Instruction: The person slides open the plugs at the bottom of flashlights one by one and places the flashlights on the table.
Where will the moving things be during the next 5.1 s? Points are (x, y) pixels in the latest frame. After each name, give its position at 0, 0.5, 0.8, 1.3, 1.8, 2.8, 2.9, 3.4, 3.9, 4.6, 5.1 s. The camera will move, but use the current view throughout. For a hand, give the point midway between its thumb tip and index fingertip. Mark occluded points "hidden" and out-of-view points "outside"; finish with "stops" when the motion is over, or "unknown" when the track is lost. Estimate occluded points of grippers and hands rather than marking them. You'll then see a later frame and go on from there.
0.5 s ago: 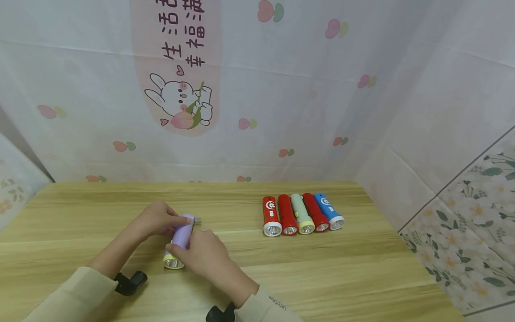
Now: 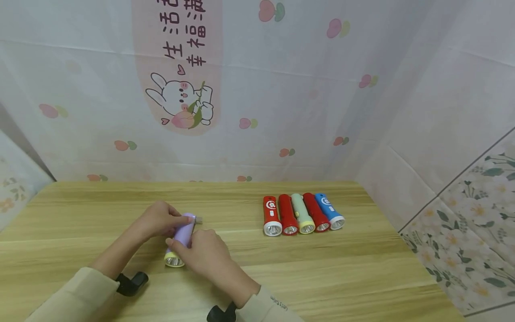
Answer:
left hand: (187, 224) (186, 217) (185, 215) (194, 209) (227, 208) (265, 203) (265, 201) (267, 206) stops
right hand: (180, 252) (193, 250) (204, 245) (226, 227) (242, 218) (266, 211) (266, 211) (269, 219) (272, 223) (266, 227) (266, 224)

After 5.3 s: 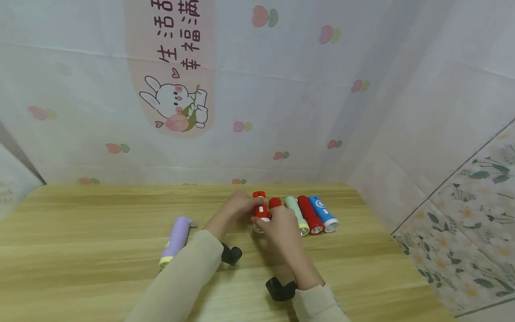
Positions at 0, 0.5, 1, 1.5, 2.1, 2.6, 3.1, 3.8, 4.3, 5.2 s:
red flashlight with white logo and rim: (261, 211) (256, 200) (245, 204) (234, 212) (235, 217) (234, 222) (235, 224) (237, 224) (233, 222) (230, 220)
left hand: (263, 205) (261, 191) (252, 190) (243, 197) (235, 191) (233, 196) (235, 202) (238, 205) (233, 204) (229, 196)
right hand: (263, 224) (255, 211) (241, 215) (231, 222) (228, 226) (228, 230) (232, 234) (235, 236) (231, 235) (227, 227)

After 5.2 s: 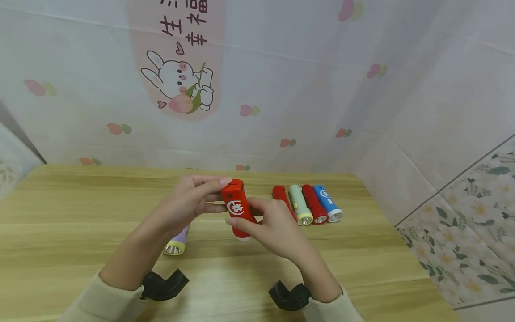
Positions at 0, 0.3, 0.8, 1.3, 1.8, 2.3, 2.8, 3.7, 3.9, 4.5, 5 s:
left hand: (235, 184) (235, 186) (234, 189) (237, 189) (239, 191) (237, 193) (239, 194) (240, 194) stops
right hand: (232, 215) (230, 215) (231, 214) (232, 214) (232, 216) (232, 220) (232, 221) (232, 223) (233, 223) (234, 227) (234, 228)

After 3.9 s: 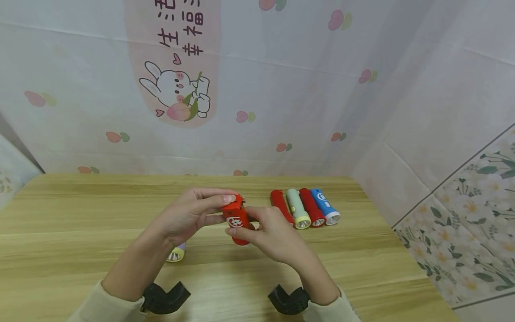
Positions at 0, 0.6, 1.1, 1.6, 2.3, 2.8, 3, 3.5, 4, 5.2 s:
left hand: (238, 199) (239, 201) (240, 202) (240, 202) (239, 201) (230, 190) (230, 191) (236, 194) (236, 196) (237, 198)

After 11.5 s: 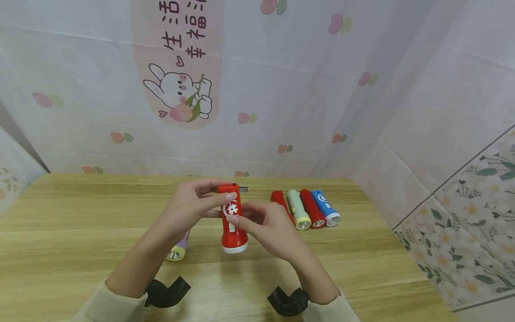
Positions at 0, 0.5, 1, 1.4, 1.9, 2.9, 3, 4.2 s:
red flashlight with white logo and rim: (232, 218) (228, 223) (223, 227) (220, 230) (218, 235) (215, 240) (214, 241) (208, 245)
left hand: (236, 192) (235, 197) (232, 204) (226, 213) (224, 220) (219, 225) (219, 226) (213, 232)
right hand: (231, 217) (228, 219) (224, 225) (221, 228) (219, 233) (214, 239) stops

